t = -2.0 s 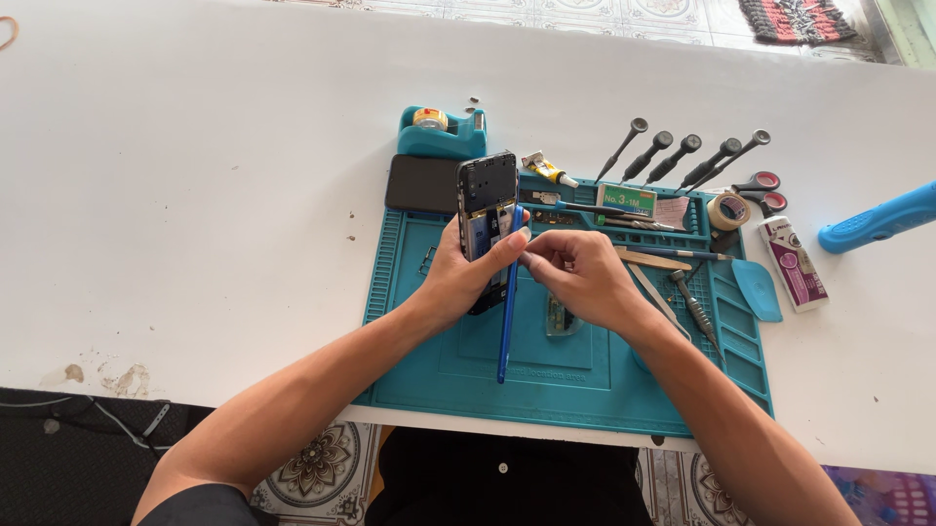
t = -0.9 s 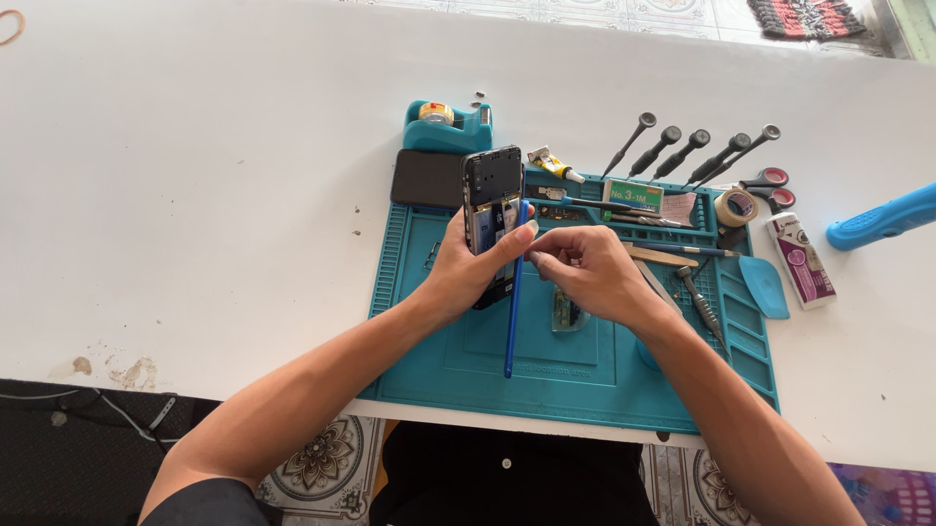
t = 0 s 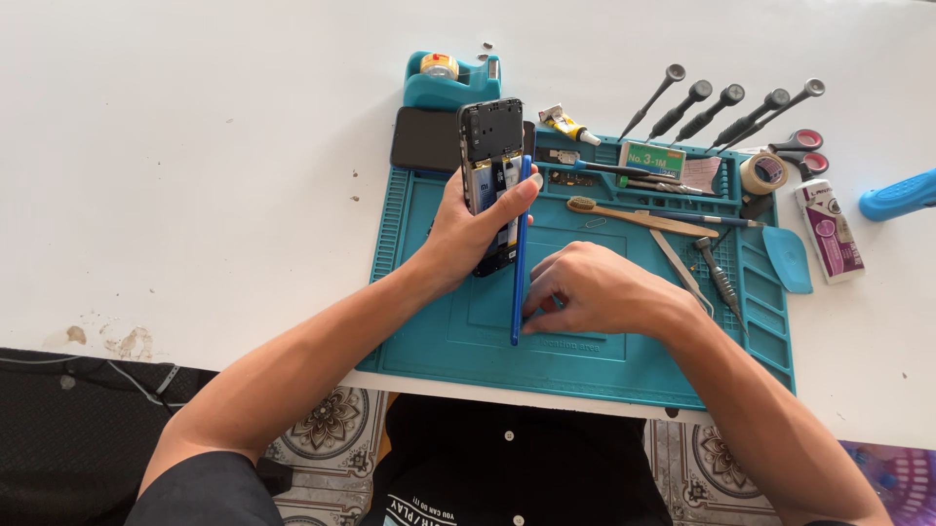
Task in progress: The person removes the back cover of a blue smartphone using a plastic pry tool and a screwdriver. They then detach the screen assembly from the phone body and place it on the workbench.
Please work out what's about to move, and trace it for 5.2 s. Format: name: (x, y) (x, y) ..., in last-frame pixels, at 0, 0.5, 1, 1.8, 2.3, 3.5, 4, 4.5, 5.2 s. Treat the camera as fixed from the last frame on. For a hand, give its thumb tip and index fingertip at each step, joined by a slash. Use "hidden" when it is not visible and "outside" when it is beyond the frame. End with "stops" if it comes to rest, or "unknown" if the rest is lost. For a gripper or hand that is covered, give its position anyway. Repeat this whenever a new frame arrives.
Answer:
opened smartphone body: (493, 181) (475, 136) (470, 135) (477, 139) (482, 172) stops
blue phone back cover: (521, 250) (489, 239) (491, 247) (496, 253) (520, 253) stops
left hand: (532, 189)/(527, 172) (479, 162)/(524, 165) (451, 169)/(513, 148) (469, 171)/(528, 168) (509, 204)/(500, 171) (521, 207)/(502, 167) (523, 216)/(504, 167) (525, 208)/(503, 165) (526, 206)/(508, 169)
right hand: (533, 335)/(526, 318) (534, 321)/(534, 313) (584, 196)/(575, 205) (559, 205)/(552, 206) (531, 215)/(528, 211) (534, 224)/(529, 217) (533, 218)/(531, 219) (537, 221)/(530, 218) (536, 226)/(529, 220)

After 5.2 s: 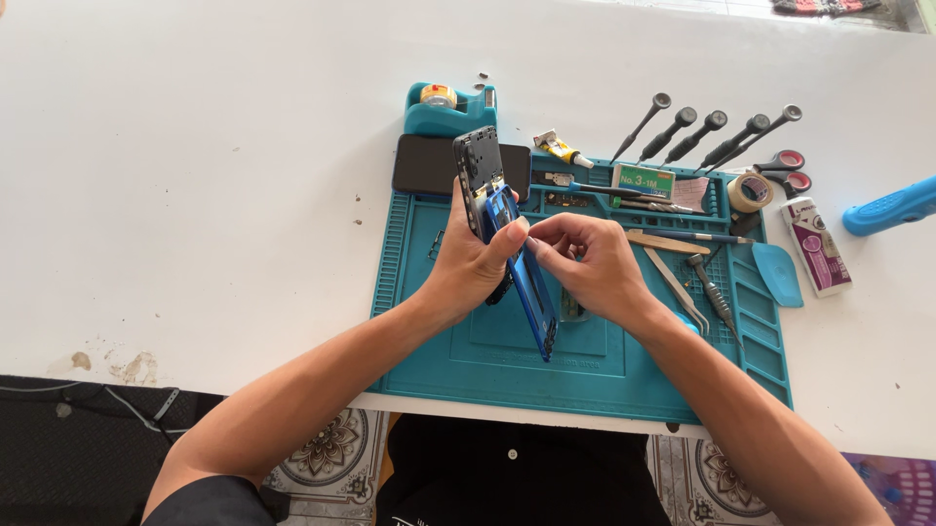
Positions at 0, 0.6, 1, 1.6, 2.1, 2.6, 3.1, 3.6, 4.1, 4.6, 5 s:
opened smartphone body: (483, 191) (488, 194) (489, 189) (484, 214) stops
left hand: (524, 227)/(505, 191) (530, 239)/(508, 187) (479, 209)/(506, 184) (482, 188)/(500, 198) stops
right hand: (533, 245)/(527, 239) (534, 236)/(534, 234) (534, 237)/(533, 233) (525, 237)/(521, 232) (528, 241)/(522, 235) (530, 245)/(521, 233) (530, 240)/(522, 233) (526, 242)/(523, 235) (526, 234)/(523, 210) (525, 236)/(517, 225) (528, 238)/(521, 228)

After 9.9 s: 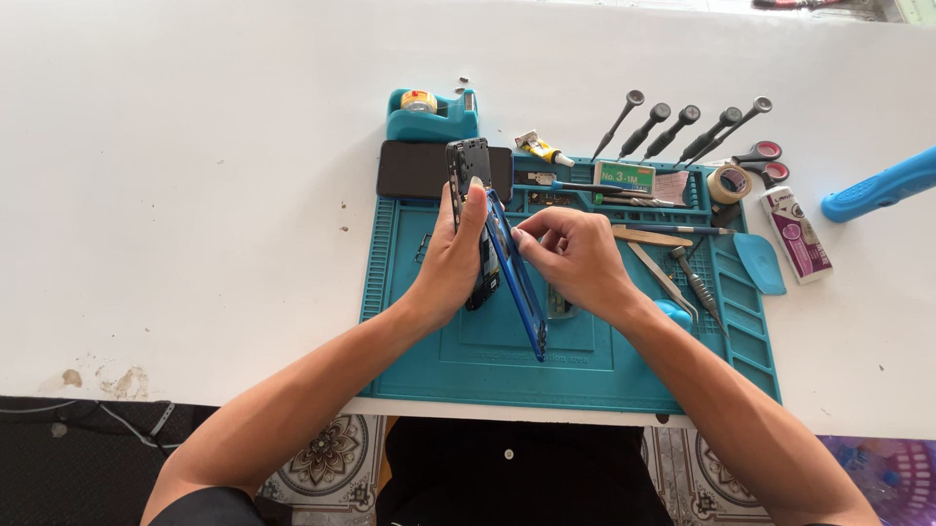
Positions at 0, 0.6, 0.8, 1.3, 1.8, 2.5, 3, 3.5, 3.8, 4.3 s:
opened smartphone body: (474, 221) (474, 221) (475, 221) (475, 221) (473, 221) (455, 215) (458, 218) (444, 223) (439, 221) (488, 213)
blue phone back cover: (516, 275) (515, 275) (516, 275) (517, 276) (516, 276) (537, 218) (602, 217) (784, 281) (779, 277) (800, 312)
left hand: (472, 190)/(490, 204) (472, 189)/(490, 204) (473, 190)/(491, 203) (474, 191)/(490, 204) (471, 190)/(488, 206) (427, 178)/(465, 182) (441, 179)/(467, 180) (433, 181)/(459, 196) (429, 184)/(453, 193) (458, 175)/(512, 186)
right hand: (519, 237)/(518, 233) (517, 238)/(518, 239) (519, 237)/(515, 235) (521, 221)/(523, 220) (529, 220)/(529, 187) (505, 253)/(550, 183) (565, 250)/(622, 174) (706, 302)/(829, 248) (695, 295)/(802, 252) (574, 284)/(601, 214)

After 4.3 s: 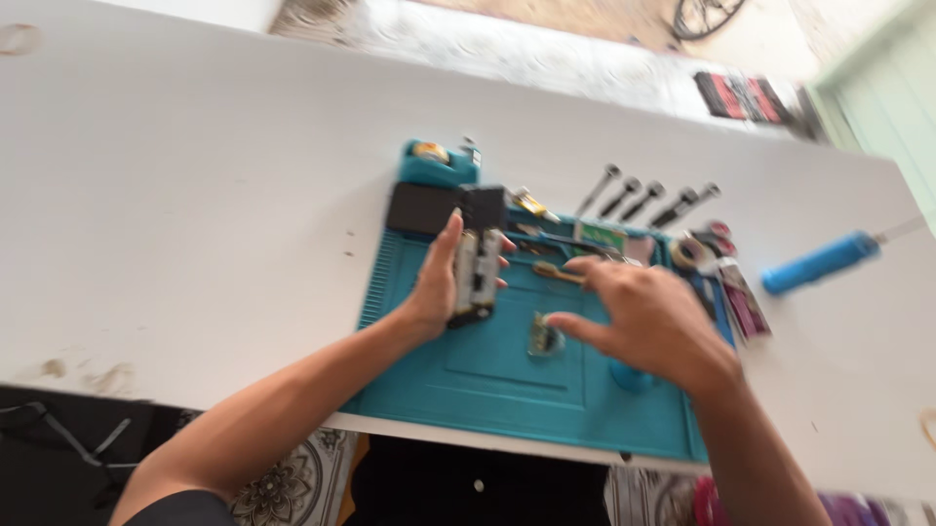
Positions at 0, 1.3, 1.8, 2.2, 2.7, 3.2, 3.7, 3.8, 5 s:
opened smartphone body: (477, 256) (479, 269) (454, 254) (458, 266) (460, 265) (463, 272) (467, 278) (468, 277) (459, 303)
gray metal precision screwdriver: (659, 336) (659, 336) (659, 336) (659, 336) (641, 274) (601, 280) (573, 273) (570, 271) (540, 290)
left hand: (453, 218)/(500, 234) (496, 254)/(501, 251) (411, 202)/(491, 204) (427, 212)/(497, 224) (435, 211)/(497, 224) (423, 205)/(498, 205) (433, 216)/(503, 211) (435, 218)/(505, 211) (468, 231)/(501, 252)
right hand: (550, 325)/(577, 266) (581, 288)/(586, 278) (601, 260)/(608, 252) (626, 303)/(661, 309) (634, 290)/(642, 280) (598, 287)/(615, 291) (552, 280)/(552, 267) (546, 274)/(546, 265) (511, 296)/(530, 296)

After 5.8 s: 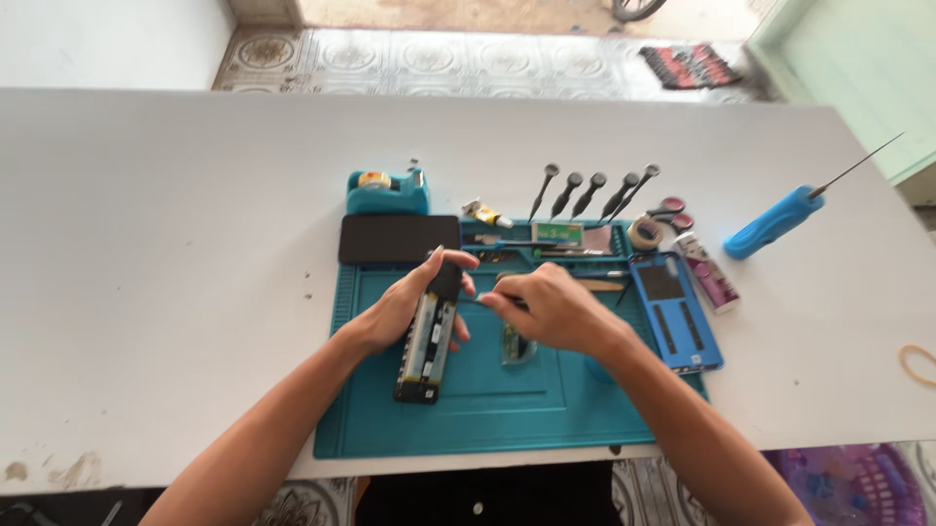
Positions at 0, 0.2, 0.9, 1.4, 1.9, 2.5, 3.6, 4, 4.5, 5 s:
gray metal precision screwdriver: (512, 300) (509, 302) (510, 291) (504, 295) (506, 295) (509, 294) (516, 320) (529, 278) (499, 297) (536, 271)
left hand: (432, 250)/(475, 265) (432, 250)/(473, 266) (429, 245)/(466, 256) (431, 242)/(469, 259) (431, 242)/(469, 261) (433, 242)/(471, 260) (434, 242)/(472, 262) (426, 237)/(487, 251) (418, 243)/(493, 248) (413, 249)/(490, 252)
right hand: (486, 299)/(506, 309) (484, 312)/(482, 299) (483, 290)/(503, 293) (484, 311)/(492, 270) (492, 311)/(492, 271) (494, 309)/(492, 279) (512, 329)/(488, 291) (526, 292)/(521, 271) (496, 310)/(483, 281) (528, 273)/(525, 254)

